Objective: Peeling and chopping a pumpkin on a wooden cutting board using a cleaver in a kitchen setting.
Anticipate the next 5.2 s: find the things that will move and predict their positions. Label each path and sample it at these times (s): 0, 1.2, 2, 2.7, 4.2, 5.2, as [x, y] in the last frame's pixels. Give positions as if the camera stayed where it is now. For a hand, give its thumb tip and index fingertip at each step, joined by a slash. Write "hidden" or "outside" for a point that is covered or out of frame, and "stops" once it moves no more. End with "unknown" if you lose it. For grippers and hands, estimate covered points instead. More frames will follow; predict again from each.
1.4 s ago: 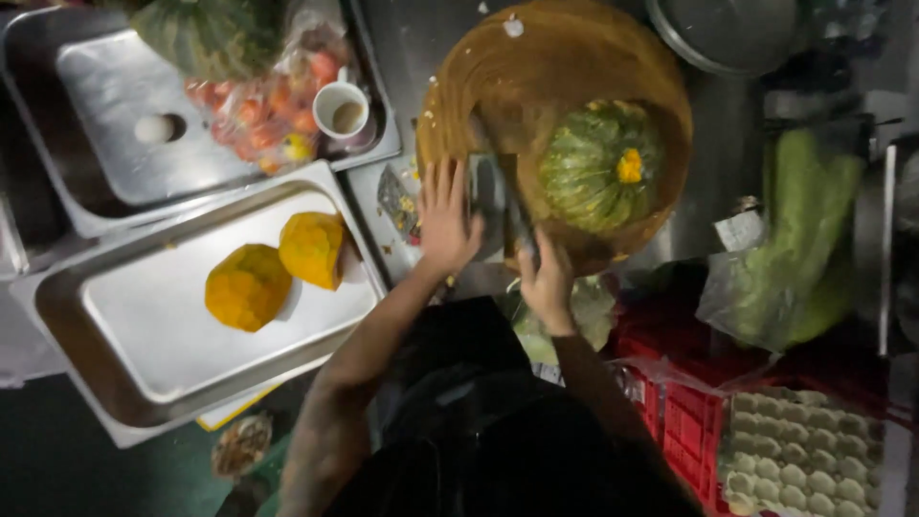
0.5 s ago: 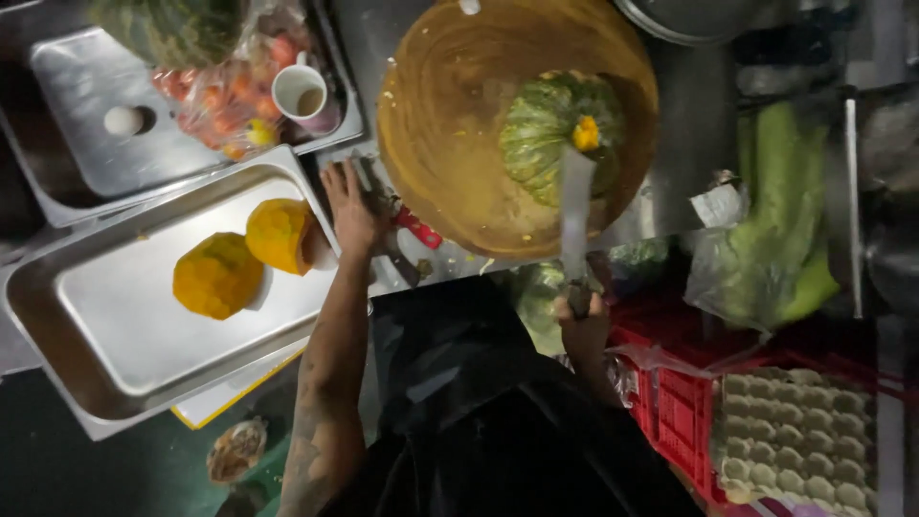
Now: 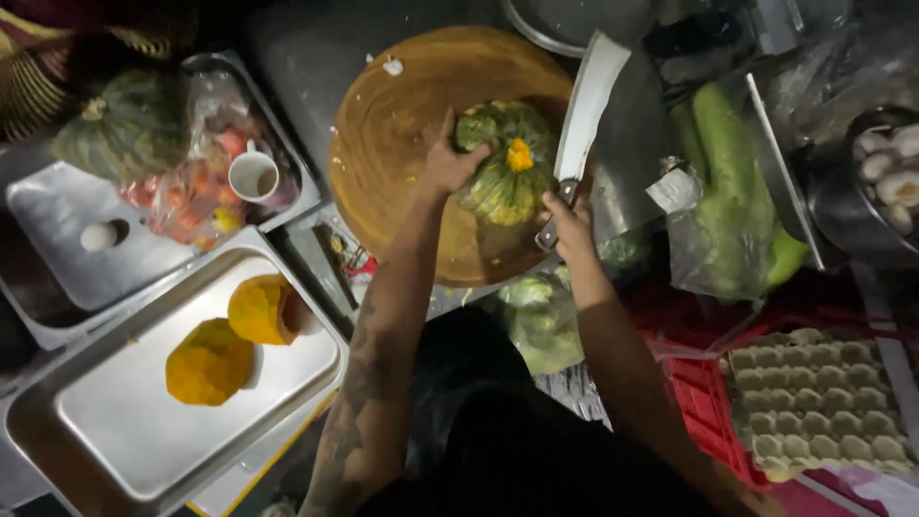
steel cleaver: [583, 126] [502, 226] [479, 197] [509, 259] [488, 242] [493, 272]
green pumpkin, cut down to a wedge: [503, 161] [431, 194] [424, 187] [429, 196] [424, 198] [435, 200]
left hand: [497, 149]/[451, 104] [424, 179]/[387, 147] [417, 176]/[386, 156] [427, 178]/[392, 156] [417, 192]/[377, 169] [420, 190]/[376, 170]
right hand: [542, 190]/[556, 193] [549, 277]/[560, 269] [511, 222]/[530, 220] [507, 304]/[525, 291] [511, 313]/[529, 297] [504, 325]/[518, 307]

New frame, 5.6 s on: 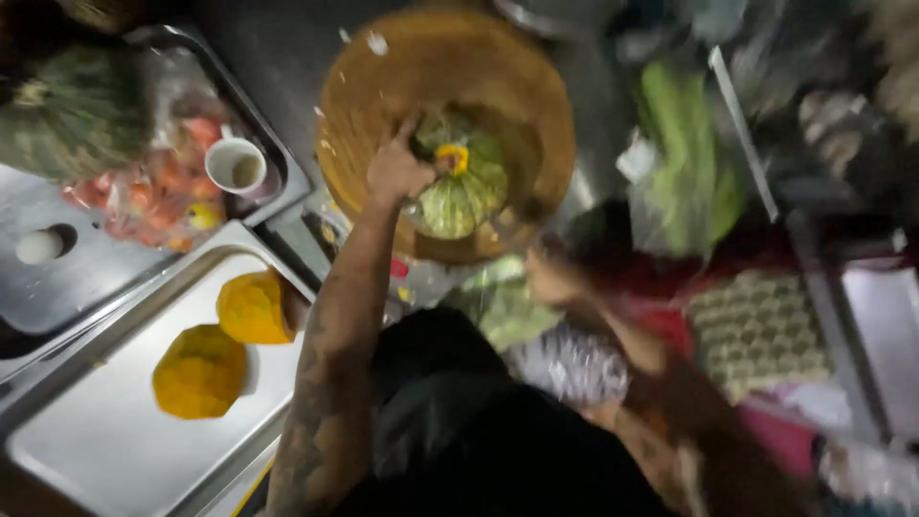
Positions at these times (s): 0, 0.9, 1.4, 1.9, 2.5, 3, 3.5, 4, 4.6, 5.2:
steel cleaver: [508, 233] [499, 250] [488, 246] [508, 203] [498, 120] [438, 108] [474, 168] [467, 169] [470, 179] [446, 162]
green pumpkin, cut down to a wedge: [457, 172] [471, 186] [468, 190] [459, 162] [431, 82] [397, 38] [440, 139] [439, 139] [445, 145] [419, 178]
left hand: [456, 168]/[428, 110] [471, 149]/[429, 117] [464, 155]/[414, 116] [452, 211]/[430, 127] [447, 128]/[381, 59] [413, 61]/[331, 38] [427, 138]/[378, 88] [424, 112]/[419, 83] [439, 122]/[403, 75] [422, 178]/[367, 113]
right hand: [533, 272]/[532, 257] [512, 277]/[515, 256] [501, 271]/[498, 273] [530, 216]/[519, 191] [520, 156]/[524, 143] [451, 136]/[455, 125] [489, 203]/[487, 162] [497, 203]/[495, 189] [485, 218]/[496, 205] [473, 211]/[478, 197]

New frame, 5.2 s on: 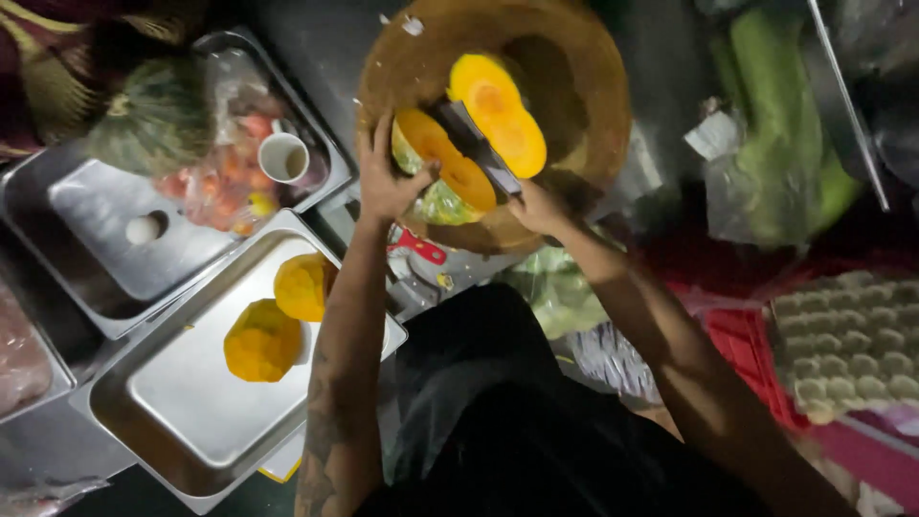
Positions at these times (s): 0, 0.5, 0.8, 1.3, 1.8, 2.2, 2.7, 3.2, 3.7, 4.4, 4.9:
steel cleaver: [481, 148] [521, 173] [525, 136] [629, 46] [462, 162] [452, 153] [469, 153] [473, 155] [461, 136] [480, 157] [471, 137]
green pumpkin, cut down to a wedge: [438, 169] [436, 166] [448, 167] [441, 164] [443, 179] [431, 165] [453, 151] [458, 172] [469, 175] [463, 165] [444, 178]
left hand: [442, 169]/[385, 106] [427, 141]/[362, 131] [438, 170]/[378, 173] [406, 171]/[373, 177] [458, 197]/[401, 163] [450, 193]/[399, 147] [451, 178]/[427, 151] [453, 185]/[419, 148] [476, 202]/[447, 170] [464, 176]/[441, 149] [463, 189]/[438, 166]
right hand: [509, 198]/[515, 184] [546, 222]/[551, 197] [553, 225]/[560, 207] [535, 207]/[529, 200] [478, 213]/[494, 202] [473, 205]/[493, 189] [497, 223]/[523, 200] [486, 227]/[508, 213] [484, 199]/[508, 193] [509, 228]/[528, 211] [499, 213]/[518, 197]

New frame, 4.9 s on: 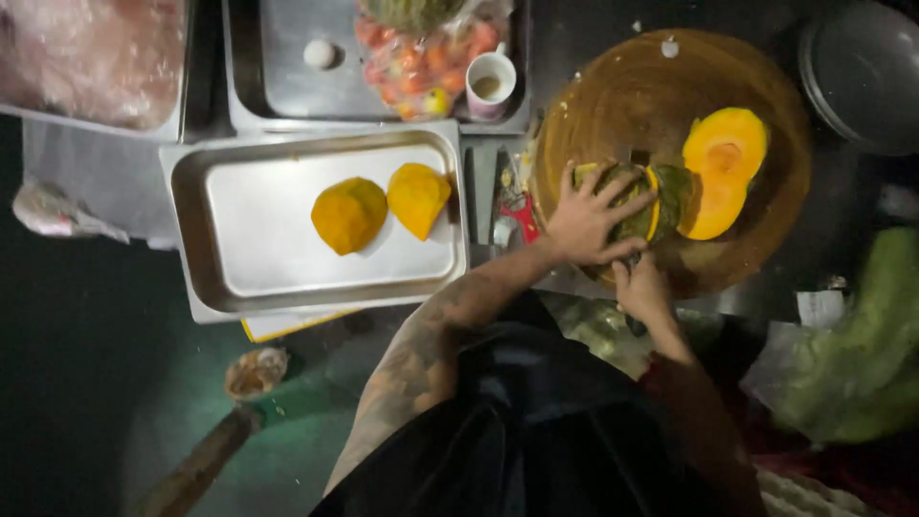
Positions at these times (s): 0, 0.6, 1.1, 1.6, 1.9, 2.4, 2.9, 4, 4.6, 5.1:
steel cleaver: [639, 180] [627, 181] [617, 223] [621, 207] [638, 177] [640, 157] [638, 239] [614, 236] [607, 197] [626, 186]
green pumpkin, cut down to a wedge: [626, 201] [637, 191] [624, 189] [644, 183] [641, 169] [609, 231] [601, 227] [608, 204] [612, 207] [619, 213]
left hand: [638, 220]/[628, 187] [646, 202]/[642, 158] [644, 186]/[631, 151] [654, 220]/[643, 148] [658, 201]/[634, 137] [604, 275]/[629, 207] [566, 256]/[627, 211] [609, 239]/[611, 177] [617, 239]/[621, 178] [613, 245]/[632, 182]
right hand: [617, 257]/[639, 254] [606, 253]/[628, 242] [615, 242]/[640, 233] [619, 220]/[636, 216] [628, 201]/[646, 195] [637, 215]/[642, 220] [638, 298]/[646, 280] [642, 303]/[644, 287] [638, 255]/[629, 270] [635, 247]/[635, 243]

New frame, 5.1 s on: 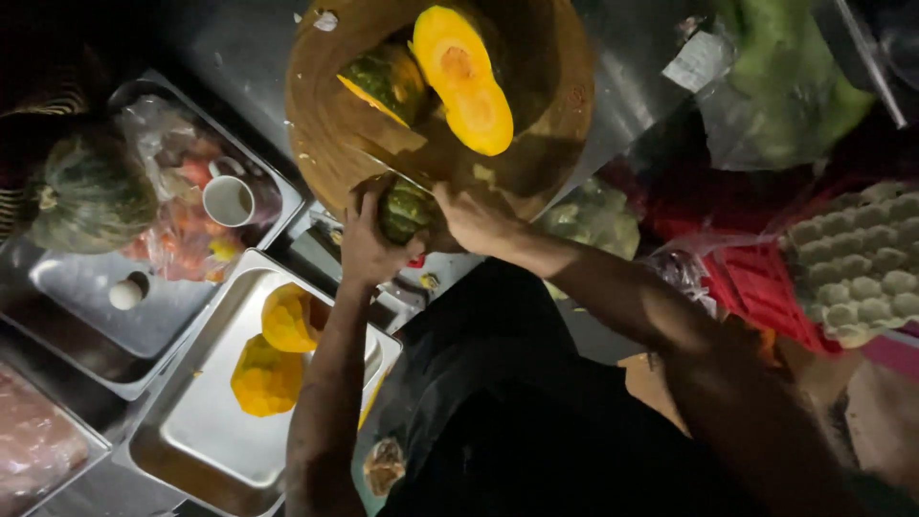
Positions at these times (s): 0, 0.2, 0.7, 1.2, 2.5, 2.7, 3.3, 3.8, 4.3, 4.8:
steel cleaver: [399, 172] [424, 182] [389, 159] [409, 138] [462, 181] [467, 206] [493, 187] [408, 201] [432, 208] [439, 195]
green pumpkin, cut down to a wedge: [406, 210] [404, 209] [403, 203] [398, 203] [372, 217] [378, 202] [406, 210] [412, 214] [407, 217] [401, 216]
left hand: [428, 238]/[390, 175] [425, 236]/[384, 173] [426, 234]/[378, 174] [418, 243]/[375, 179] [394, 264]/[341, 199] [404, 249]/[334, 178] [430, 236]/[381, 174] [444, 238]/[379, 192] [439, 230]/[374, 185] [433, 235]/[368, 184]
right hand: [457, 210]/[459, 202] [473, 219]/[466, 205] [450, 198]/[442, 188] [457, 189]/[453, 170] [505, 227]/[508, 211] [509, 242]/[507, 228] [522, 233]/[516, 206] [460, 223]/[489, 219] [475, 241]/[477, 229] [498, 245]/[491, 226]

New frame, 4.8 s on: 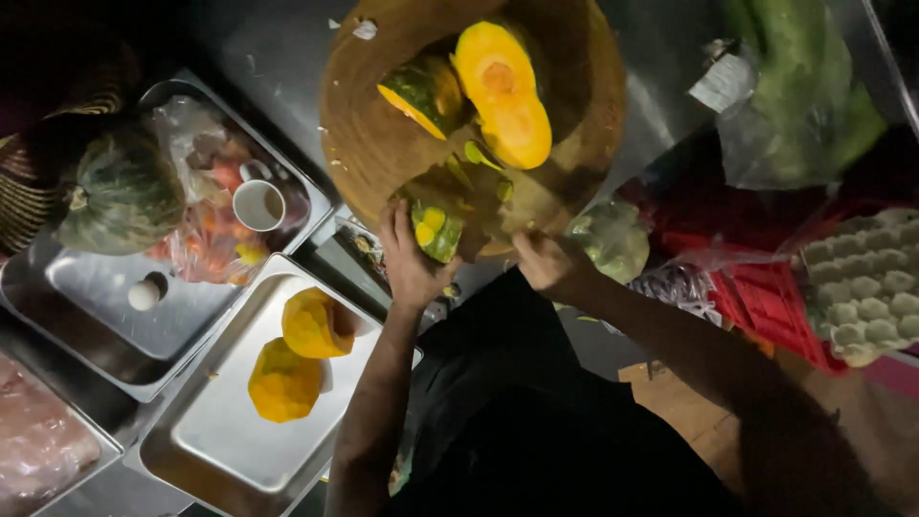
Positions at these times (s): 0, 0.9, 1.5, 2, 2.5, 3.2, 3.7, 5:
steel cleaver: [467, 208] [423, 155] [474, 216] [465, 191] [480, 195] [428, 179] [445, 207] [433, 167]
left hand: [467, 250]/[403, 197] [465, 249]/[406, 201] [461, 238]/[419, 200] [459, 248]/[418, 199] [444, 266]/[428, 213] [452, 267]/[426, 224] [448, 265]/[428, 220] [455, 256]/[431, 212]
right hand: [523, 260]/[517, 241] [469, 199]/[471, 201] [516, 277]/[514, 251] [503, 250]/[497, 223] [518, 236]/[515, 211] [473, 235]/[470, 216] [492, 259]/[492, 240] [476, 237]/[475, 217]

